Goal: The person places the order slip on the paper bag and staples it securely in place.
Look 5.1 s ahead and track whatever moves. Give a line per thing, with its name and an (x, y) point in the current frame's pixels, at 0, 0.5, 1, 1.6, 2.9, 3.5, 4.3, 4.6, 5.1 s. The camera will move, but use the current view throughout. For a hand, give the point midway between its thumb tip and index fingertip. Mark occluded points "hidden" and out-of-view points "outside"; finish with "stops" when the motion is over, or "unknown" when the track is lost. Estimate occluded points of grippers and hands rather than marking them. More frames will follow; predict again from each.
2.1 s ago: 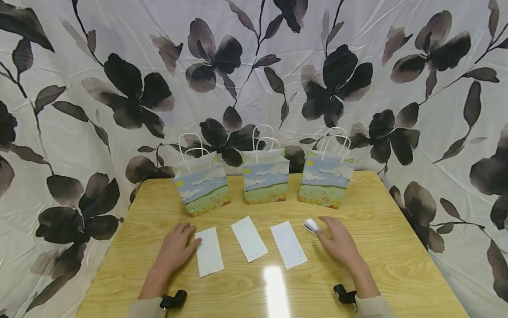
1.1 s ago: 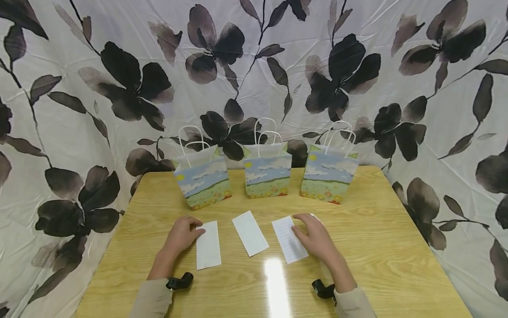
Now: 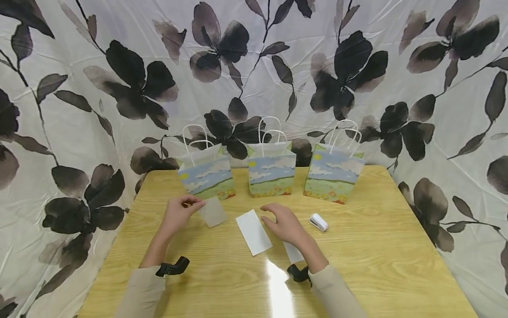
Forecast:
white paper order slip: (212, 211) (202, 186) (201, 177) (205, 174) (208, 180) (208, 186) stops
left hand: (197, 202) (187, 178) (187, 168) (188, 163) (192, 167) stops
right hand: (252, 213) (236, 197) (232, 192) (233, 195) (216, 161) (206, 164) (207, 167) (207, 165) (210, 162)

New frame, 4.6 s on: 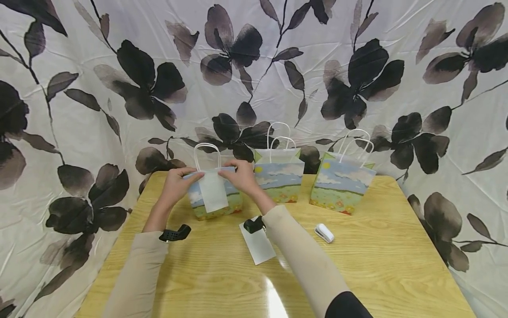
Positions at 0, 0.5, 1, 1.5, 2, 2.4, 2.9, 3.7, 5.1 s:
small white stapler: (325, 233) (325, 233) (325, 233) (325, 233) (327, 232) (328, 231) (315, 216) (250, 188) (208, 168)
right hand: (214, 169) (217, 165) (262, 190) (307, 213) (317, 228) (317, 231) (302, 216) (234, 188) (198, 169)

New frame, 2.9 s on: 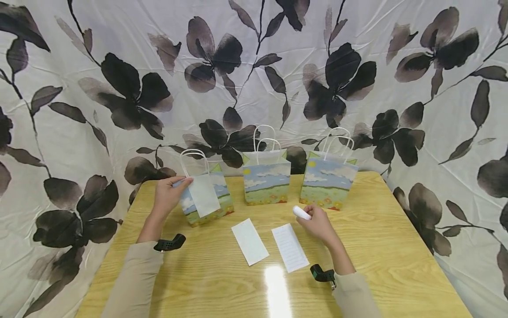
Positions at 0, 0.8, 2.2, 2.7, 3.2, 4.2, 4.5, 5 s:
small white stapler: (302, 214) (237, 190) (195, 172) stops
right hand: (291, 214) (223, 191) (187, 174) (189, 180) stops

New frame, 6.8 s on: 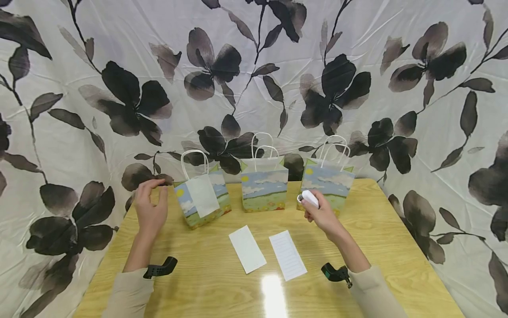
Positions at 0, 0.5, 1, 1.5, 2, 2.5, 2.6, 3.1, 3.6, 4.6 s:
white paper order slip: (248, 249) (248, 249) (248, 249) (248, 249) (248, 249) (248, 247) (248, 247) (251, 242) (254, 228) (259, 194)
small white stapler: (309, 199) (320, 220) (322, 228) (321, 232) stops
left hand: (159, 183) (178, 213) (204, 231) (219, 234) (228, 234) (231, 234) (230, 234) (233, 225) (238, 211) (247, 185)
right hand: (294, 198) (306, 215) (309, 225) (308, 230) (308, 231) (308, 232) (307, 232) (308, 231) (308, 224) (285, 189)

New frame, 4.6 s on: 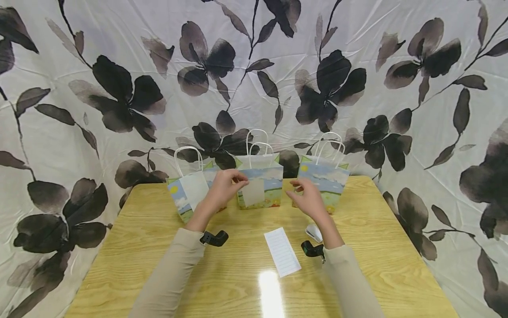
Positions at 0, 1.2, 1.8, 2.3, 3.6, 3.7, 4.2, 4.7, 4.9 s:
white paper order slip: (253, 192) (255, 182) (256, 181) (254, 184) stops
left hand: (242, 182) (244, 169) (244, 166) (242, 161) (245, 168) stops
right hand: (280, 187) (259, 159) (254, 163) (253, 167) (255, 168) (255, 168) (255, 167) (264, 162) (273, 175)

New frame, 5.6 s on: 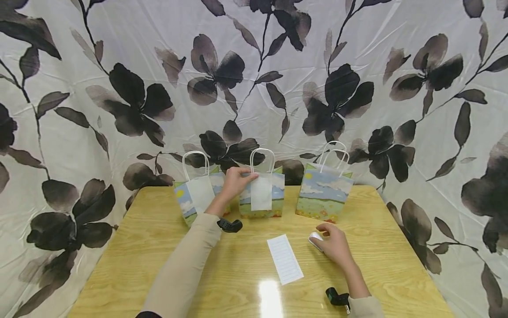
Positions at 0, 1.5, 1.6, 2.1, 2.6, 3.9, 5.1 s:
small white stapler: (317, 240) (290, 202) (287, 195) (275, 175) (265, 174) (261, 171) (261, 172)
right hand: (305, 231) (279, 196) (274, 190) (260, 174) (252, 174) (251, 178) (250, 178)

